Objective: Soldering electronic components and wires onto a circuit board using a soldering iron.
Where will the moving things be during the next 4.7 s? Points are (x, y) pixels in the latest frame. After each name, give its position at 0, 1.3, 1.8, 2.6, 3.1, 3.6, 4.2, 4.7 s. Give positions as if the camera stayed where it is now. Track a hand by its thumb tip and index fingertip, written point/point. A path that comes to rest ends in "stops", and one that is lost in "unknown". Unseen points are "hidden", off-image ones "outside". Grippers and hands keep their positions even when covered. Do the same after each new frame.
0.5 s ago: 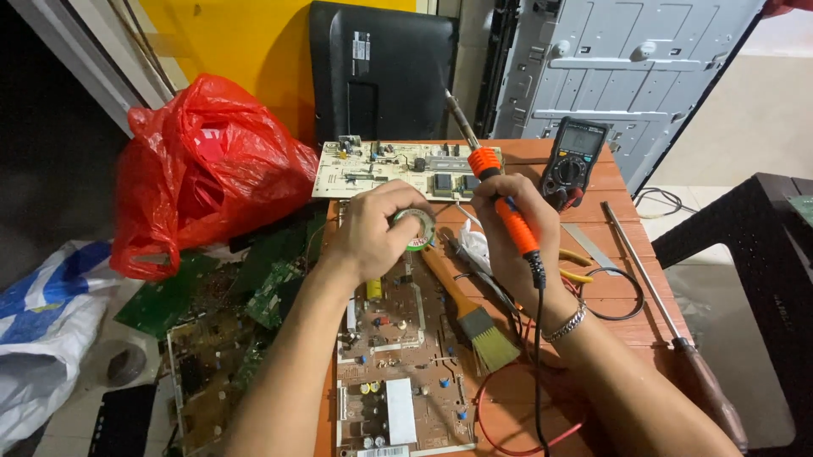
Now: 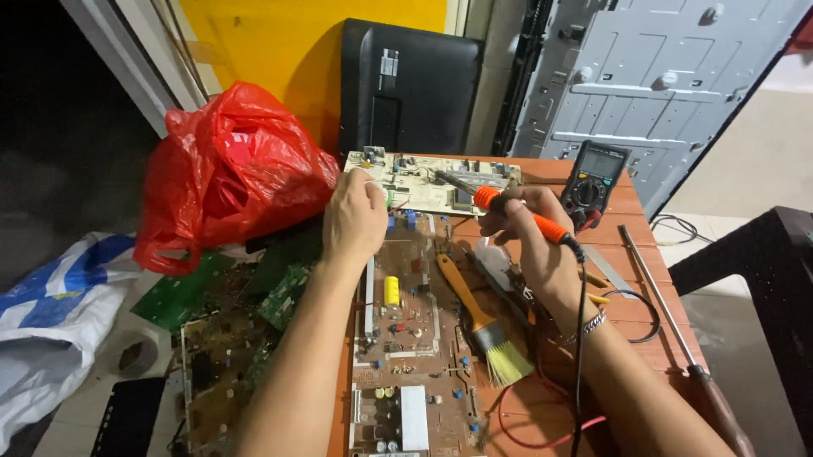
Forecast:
orange soldering iron: (506, 207) (486, 210) stops
green solder wire spool: (385, 199) hidden hidden hidden hidden hidden hidden (407, 239)
left hand: (370, 184)/(374, 187) (382, 194)/(385, 198) (382, 195)/(386, 202) (386, 196)/(390, 201) (387, 195)/(390, 199) (389, 195)/(394, 199) (397, 194)/(401, 202) (393, 201)/(392, 203)
right hand: (515, 201)/(505, 195) (493, 206)/(484, 192) (489, 212)/(481, 198) (490, 213)/(479, 199) (493, 215)/(482, 201) stops

